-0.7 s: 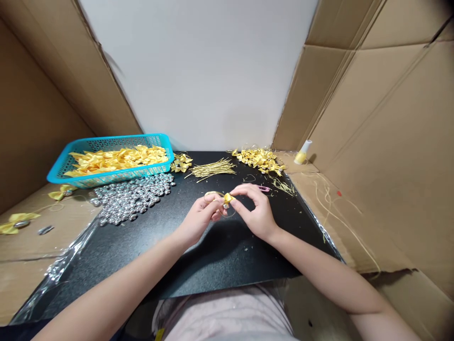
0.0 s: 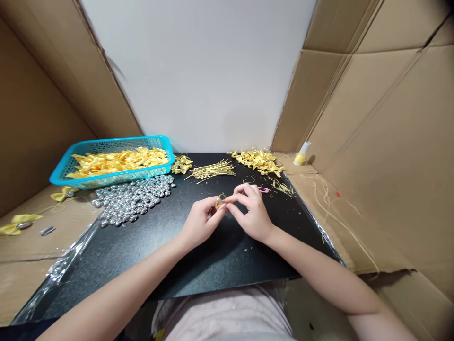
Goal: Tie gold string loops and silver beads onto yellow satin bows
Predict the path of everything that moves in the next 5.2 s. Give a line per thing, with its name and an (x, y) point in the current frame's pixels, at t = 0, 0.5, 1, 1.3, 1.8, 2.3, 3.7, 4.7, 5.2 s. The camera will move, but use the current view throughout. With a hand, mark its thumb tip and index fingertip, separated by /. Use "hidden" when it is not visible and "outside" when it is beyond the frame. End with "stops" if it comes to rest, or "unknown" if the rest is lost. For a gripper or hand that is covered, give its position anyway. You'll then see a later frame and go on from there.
yellow satin bow with gold string and silver bead: (219, 204) (227, 204) (226, 202) (228, 203) (230, 205) (231, 206) (226, 199) stops
left hand: (225, 206)/(217, 219) (228, 205)/(225, 215) (227, 204)/(224, 212) (227, 204)/(224, 212) (229, 207)/(224, 215) (229, 209)/(226, 218) (225, 204)/(225, 213) (224, 202)/(220, 199) (224, 204)/(221, 200)
right hand: (228, 203)/(225, 203) (233, 202)/(231, 205) (244, 188)/(242, 189) (245, 188)/(243, 184) (254, 183)/(252, 179) (252, 188)/(249, 184) (235, 205)/(237, 205) (237, 204)/(233, 208) (238, 205)/(234, 208)

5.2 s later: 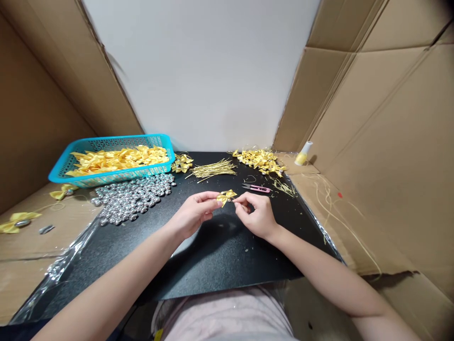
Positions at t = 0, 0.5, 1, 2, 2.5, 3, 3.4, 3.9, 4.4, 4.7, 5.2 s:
yellow satin bow with gold string and silver bead: (226, 197) (226, 198) (226, 198) (231, 205) (230, 206) (230, 201) (230, 200) (231, 201) (231, 199) stops
left hand: (226, 204)/(222, 199) (226, 204)/(222, 200) (227, 204)/(220, 202) (226, 208)/(218, 206) (224, 212)/(228, 214) (225, 204)/(226, 209) (224, 204)/(225, 208) (224, 205)/(225, 210) (224, 205)/(223, 209) stops
right hand: (239, 205)/(235, 208) (238, 205)/(234, 208) (236, 203)/(235, 207) (235, 198)/(236, 200) (236, 197)/(235, 200) (236, 205)/(238, 212) (233, 211)/(240, 221) (232, 210)/(237, 220) (232, 210)/(236, 221) (234, 207)/(240, 218) (232, 202)/(237, 212)

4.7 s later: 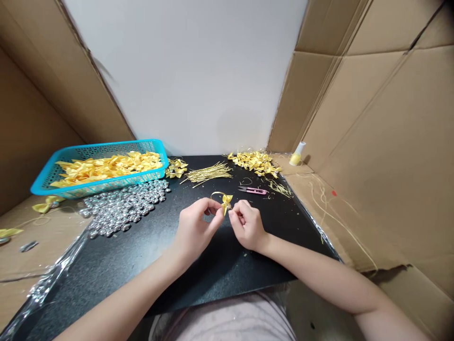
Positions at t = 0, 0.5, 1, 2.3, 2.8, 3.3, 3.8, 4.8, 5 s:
right hand: (230, 212)/(237, 222) (228, 207)/(234, 216) (228, 209)/(232, 217) (225, 209)/(230, 217) stops

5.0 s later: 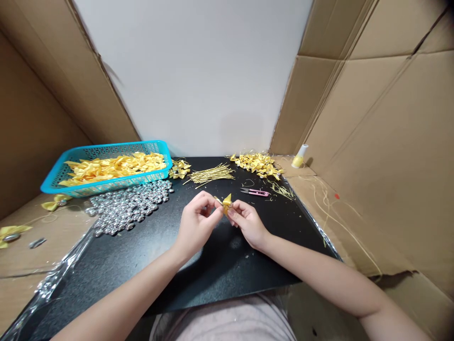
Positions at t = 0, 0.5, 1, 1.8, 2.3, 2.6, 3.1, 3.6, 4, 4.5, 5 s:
yellow satin bow with gold string and silver bead: (226, 204) (225, 205) (225, 204) (226, 205) (227, 205) (226, 204) (226, 206) (225, 211) (225, 222) (223, 225) (227, 210)
left hand: (222, 207)/(218, 215) (221, 205)/(213, 215) (223, 203)/(217, 213) (223, 206)/(219, 214) (223, 206)/(212, 218) (223, 208)/(215, 218) (222, 204)/(220, 210) (225, 207)/(217, 216) (223, 216)/(217, 223) (216, 220)/(218, 227) (216, 206)/(216, 211)
right hand: (227, 209)/(231, 216) (228, 210)/(231, 218) (229, 211)/(229, 216) (227, 212)/(230, 217) (226, 213)/(228, 217) (226, 212)/(229, 217) (227, 212)/(229, 215) (227, 213)/(229, 218) (230, 221)/(231, 227) (228, 225)/(229, 231) (227, 216)/(229, 225)

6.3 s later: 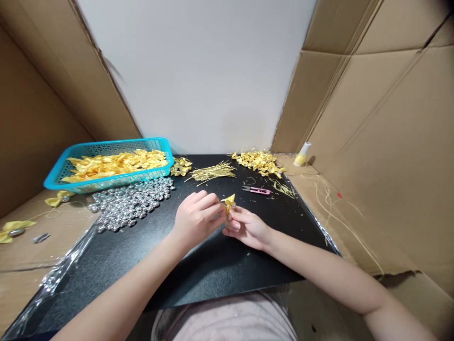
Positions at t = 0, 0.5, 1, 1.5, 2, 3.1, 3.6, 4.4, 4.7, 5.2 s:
left hand: (224, 208)/(221, 215) (228, 208)/(221, 218) (223, 201)/(214, 206) (224, 211)/(214, 211) (223, 213)/(219, 214) (228, 208)/(227, 211) (231, 209)/(227, 211) (229, 210)/(224, 212) (230, 209)/(226, 211) (232, 211)/(229, 213)
right hand: (229, 211)/(232, 217) (231, 209)/(232, 215) (233, 207)/(234, 213) (232, 207)/(228, 204) (231, 209)/(229, 206) (234, 203)/(234, 203) (233, 204)/(236, 202) (251, 188)/(252, 187) (242, 198)/(242, 193) (242, 197)/(241, 192)

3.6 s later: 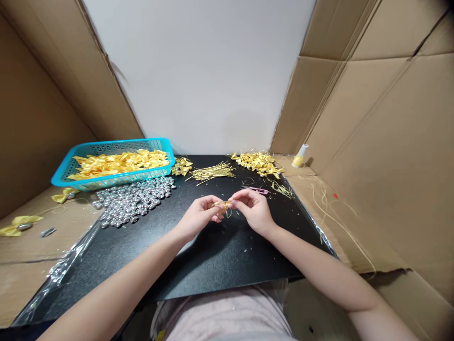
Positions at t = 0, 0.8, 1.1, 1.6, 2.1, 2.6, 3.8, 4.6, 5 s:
yellow satin bow with gold string and silver bead: (226, 206) (228, 205) (228, 205) (230, 207) (229, 205) (230, 206) (229, 209) (226, 217) (229, 210)
left hand: (229, 207)/(225, 209) (227, 208)/(223, 210) (228, 207)/(225, 209) (230, 209)/(227, 211) (229, 208)/(226, 210) (227, 212)/(225, 212) (226, 213)/(222, 213) (229, 209)/(224, 217) (228, 216)/(227, 214)
right hand: (231, 202)/(234, 200) (248, 186)/(250, 186) (239, 196)/(240, 192) (240, 195)/(238, 191) (242, 193)/(243, 190) (245, 192)/(247, 189) (246, 192)/(244, 196) (242, 193)/(241, 196) (249, 187)/(249, 189)

